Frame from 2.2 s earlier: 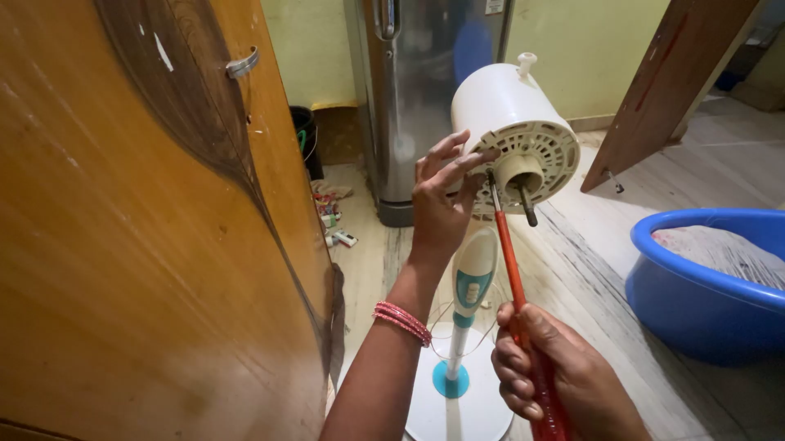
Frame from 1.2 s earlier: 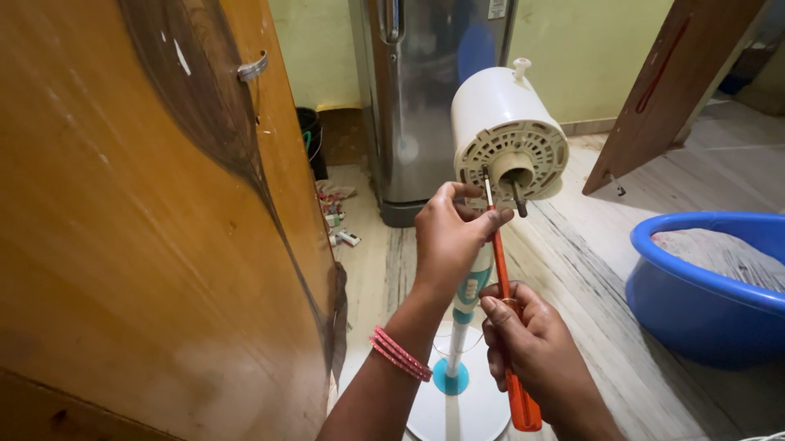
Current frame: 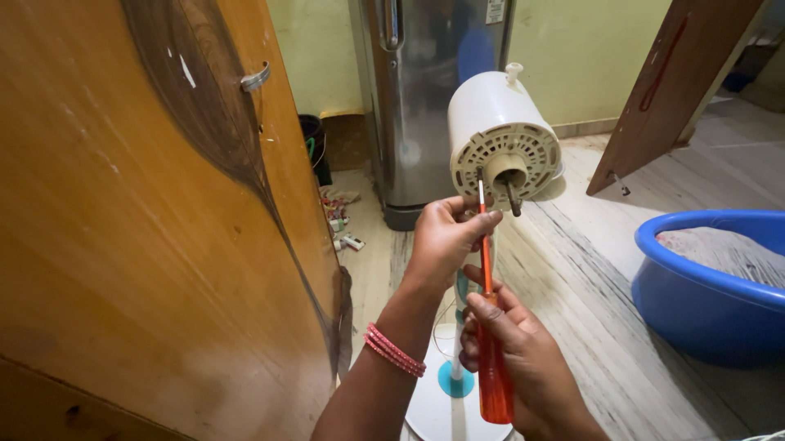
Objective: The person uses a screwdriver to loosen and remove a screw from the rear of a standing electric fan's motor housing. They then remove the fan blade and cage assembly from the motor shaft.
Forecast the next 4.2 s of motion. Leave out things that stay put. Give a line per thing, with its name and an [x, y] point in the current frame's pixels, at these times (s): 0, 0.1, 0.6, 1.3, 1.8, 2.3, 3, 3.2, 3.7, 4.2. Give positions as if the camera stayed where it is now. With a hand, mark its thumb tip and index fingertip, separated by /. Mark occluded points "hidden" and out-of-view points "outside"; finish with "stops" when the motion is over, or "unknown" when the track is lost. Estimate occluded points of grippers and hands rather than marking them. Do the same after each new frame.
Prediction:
red-orange screwdriver: [488, 301] [486, 301] [489, 301] [480, 303] [474, 300] [475, 296] [471, 296] [474, 295] [483, 297] [480, 291]
left hand: [499, 214]/[494, 211] [494, 211]/[494, 206] [493, 203]/[497, 208] [477, 205]/[489, 203] [474, 206]/[480, 203] [483, 202]/[477, 198] [471, 206]/[477, 202] [474, 203]/[476, 202] [470, 209]/[489, 206] [475, 207]/[479, 208]
right hand: [474, 295]/[460, 273] [481, 294]/[459, 274] [482, 306]/[467, 302] [478, 297]/[452, 300] [483, 276]/[452, 291] [467, 286]/[451, 286] [468, 293]/[453, 290] [482, 280]/[452, 279] [496, 274]/[479, 285] [479, 288]/[459, 285]

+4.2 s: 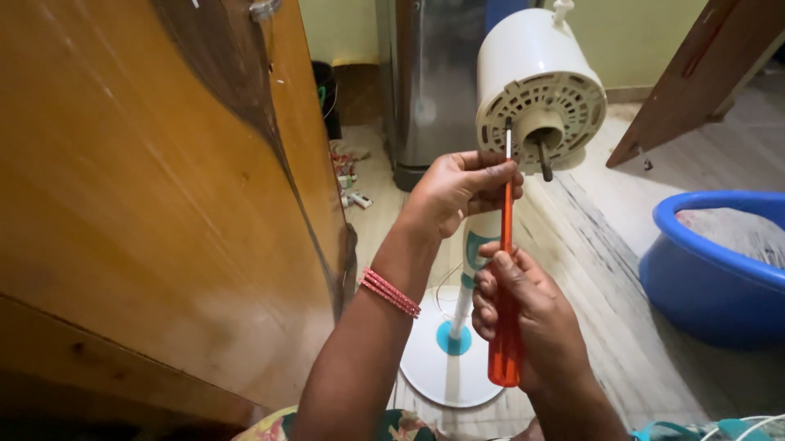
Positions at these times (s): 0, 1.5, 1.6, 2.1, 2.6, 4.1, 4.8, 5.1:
red-orange screwdriver: [507, 260] [518, 274] [519, 275] [527, 273] [519, 273] [514, 264] [528, 264] [529, 272]
left hand: [508, 166]/[511, 168] [478, 133]/[499, 81] [478, 132]/[499, 82] [472, 144]/[462, 130] [519, 190]/[529, 191] [518, 185]/[537, 189] [485, 111]/[511, 61] [486, 117]/[509, 67]
right hand: [506, 257]/[483, 252] [516, 274]/[495, 277] [526, 272]/[497, 275] [546, 260]/[524, 251] [541, 258]/[495, 250] [538, 252]/[494, 254] [553, 256]/[509, 247] [516, 280]/[500, 267]

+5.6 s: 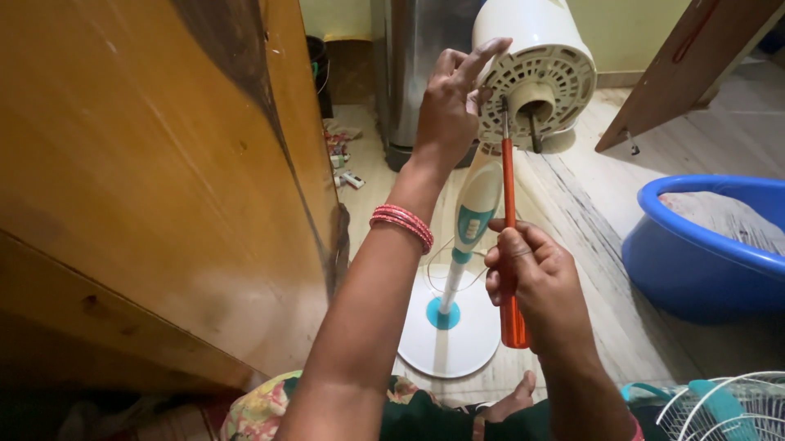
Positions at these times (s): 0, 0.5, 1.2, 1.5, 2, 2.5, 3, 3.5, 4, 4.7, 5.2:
left hand: [475, 90]/[506, 38] [469, 111]/[479, 55] [482, 105]/[484, 60] [478, 103]/[483, 59] [476, 102]/[482, 58] [472, 104]/[484, 57] [473, 106]/[483, 60] [495, 161]/[519, 160] [497, 155]/[507, 161] [504, 165]/[521, 165] [491, 164]/[519, 163]
right hand: [510, 233]/[490, 229] [538, 220]/[503, 202] [504, 249]/[486, 237] [500, 240]/[485, 231] [503, 239]/[489, 230] [510, 234]/[493, 229] [534, 226]/[505, 205] [526, 221]/[499, 203] [514, 234]/[483, 221] [526, 229]/[500, 242] [514, 235]/[475, 230]

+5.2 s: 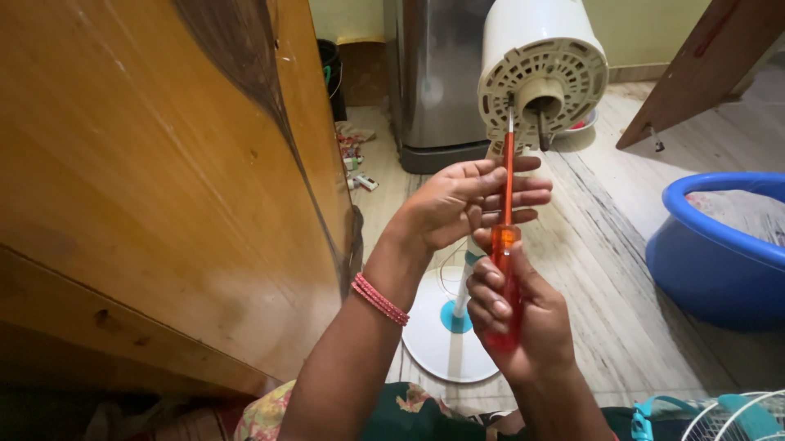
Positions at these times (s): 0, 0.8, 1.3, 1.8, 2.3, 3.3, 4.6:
red-orange screwdriver: [505, 234] [516, 233] [521, 238] [525, 236] [519, 230] [507, 231] [511, 229]
left hand: [500, 170]/[529, 168] [494, 130]/[485, 132] [491, 82]/[526, 35] [498, 109]/[496, 70] [510, 164]/[528, 163] [507, 160]/[523, 162] [519, 164]/[521, 171]
right hand: [524, 243]/[483, 237] [537, 239]/[491, 231] [525, 252]/[503, 236] [547, 250]/[508, 224] [542, 243]/[499, 222] [514, 253]/[479, 241] [506, 254]/[485, 240]

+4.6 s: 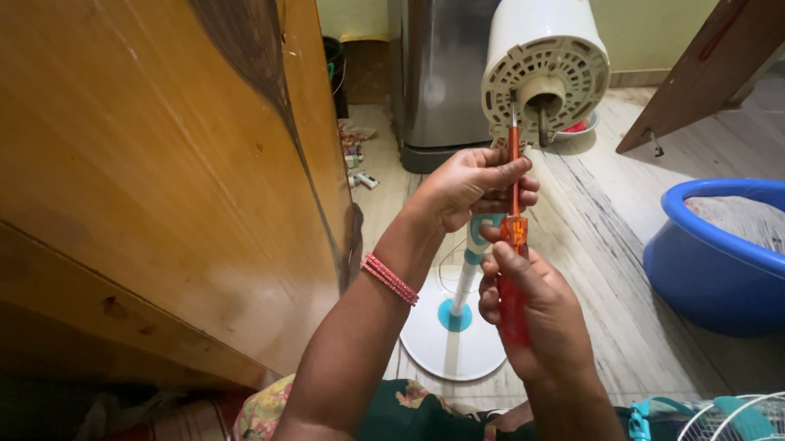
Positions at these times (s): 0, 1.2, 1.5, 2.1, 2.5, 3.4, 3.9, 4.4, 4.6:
right hand: [509, 250]/[488, 236] [530, 237]/[487, 233] [539, 239]/[501, 231] [522, 239]/[485, 239] [533, 241]/[487, 234] [537, 231]/[489, 225] [536, 237]/[499, 227] [496, 242]/[489, 237] [515, 238]/[486, 232]

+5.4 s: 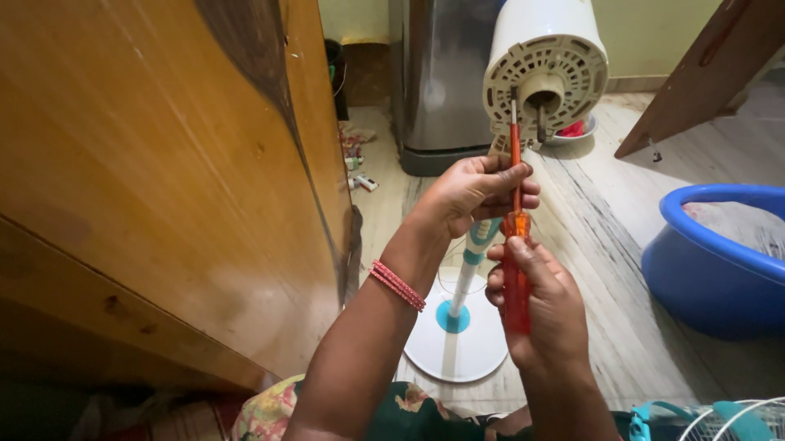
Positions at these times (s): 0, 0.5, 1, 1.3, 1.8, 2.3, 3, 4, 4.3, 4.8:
left hand: [522, 167]/[524, 171] [512, 163]/[533, 159] [513, 151]/[512, 150] [494, 67]/[547, 16] [503, 65]/[553, 20] [495, 61]/[552, 21] [498, 143]/[495, 135] [520, 160]/[520, 165] [502, 132]/[496, 124] [498, 60]/[522, 29]
right hand: [523, 241]/[508, 238] [538, 234]/[494, 219] [531, 239]/[510, 229] [508, 251]/[515, 235] [529, 238]/[489, 224] [535, 232]/[497, 230] [534, 239]/[501, 221] [509, 228]/[497, 233] [520, 227]/[496, 223] [525, 226]/[491, 219]

